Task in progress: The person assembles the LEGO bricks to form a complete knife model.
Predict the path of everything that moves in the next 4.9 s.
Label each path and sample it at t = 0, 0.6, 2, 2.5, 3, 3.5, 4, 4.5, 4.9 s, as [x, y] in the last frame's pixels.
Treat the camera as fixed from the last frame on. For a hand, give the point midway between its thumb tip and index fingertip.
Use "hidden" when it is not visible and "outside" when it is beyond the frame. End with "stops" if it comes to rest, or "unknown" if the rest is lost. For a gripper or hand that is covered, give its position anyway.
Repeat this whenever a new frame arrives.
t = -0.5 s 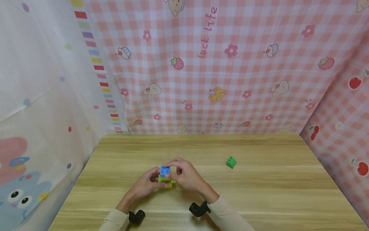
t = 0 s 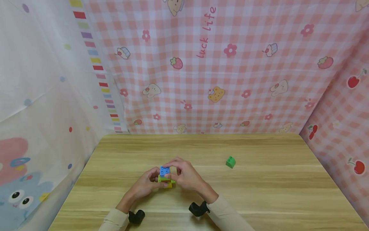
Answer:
right hand: [164, 170] [164, 170] [168, 168] [188, 158] [209, 152] [224, 152] [227, 155] [227, 158] [227, 158]

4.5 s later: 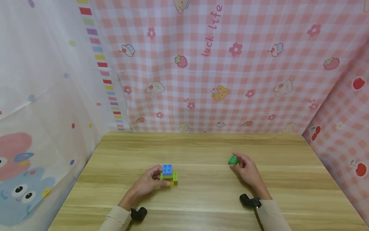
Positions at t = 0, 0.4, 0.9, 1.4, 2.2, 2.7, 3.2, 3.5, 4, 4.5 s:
green sloped LEGO brick: [233, 160] [233, 161] [224, 160] [196, 156] [170, 162] [167, 165] stops
right hand: [229, 157] [229, 158] [220, 157] [193, 154] [168, 160] [165, 163] stops

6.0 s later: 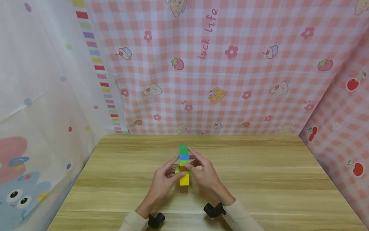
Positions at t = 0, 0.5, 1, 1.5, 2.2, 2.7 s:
yellow, lime and orange LEGO stack: [184, 174] [193, 173] [200, 175] stops
blue LEGO brick: [184, 157] [193, 156] [200, 159] stops
green sloped LEGO brick: [183, 150] [193, 149] [199, 152] [200, 153] stops
left hand: [182, 162] [191, 163] [198, 166] stops
right hand: [185, 154] [194, 155] [200, 159] stops

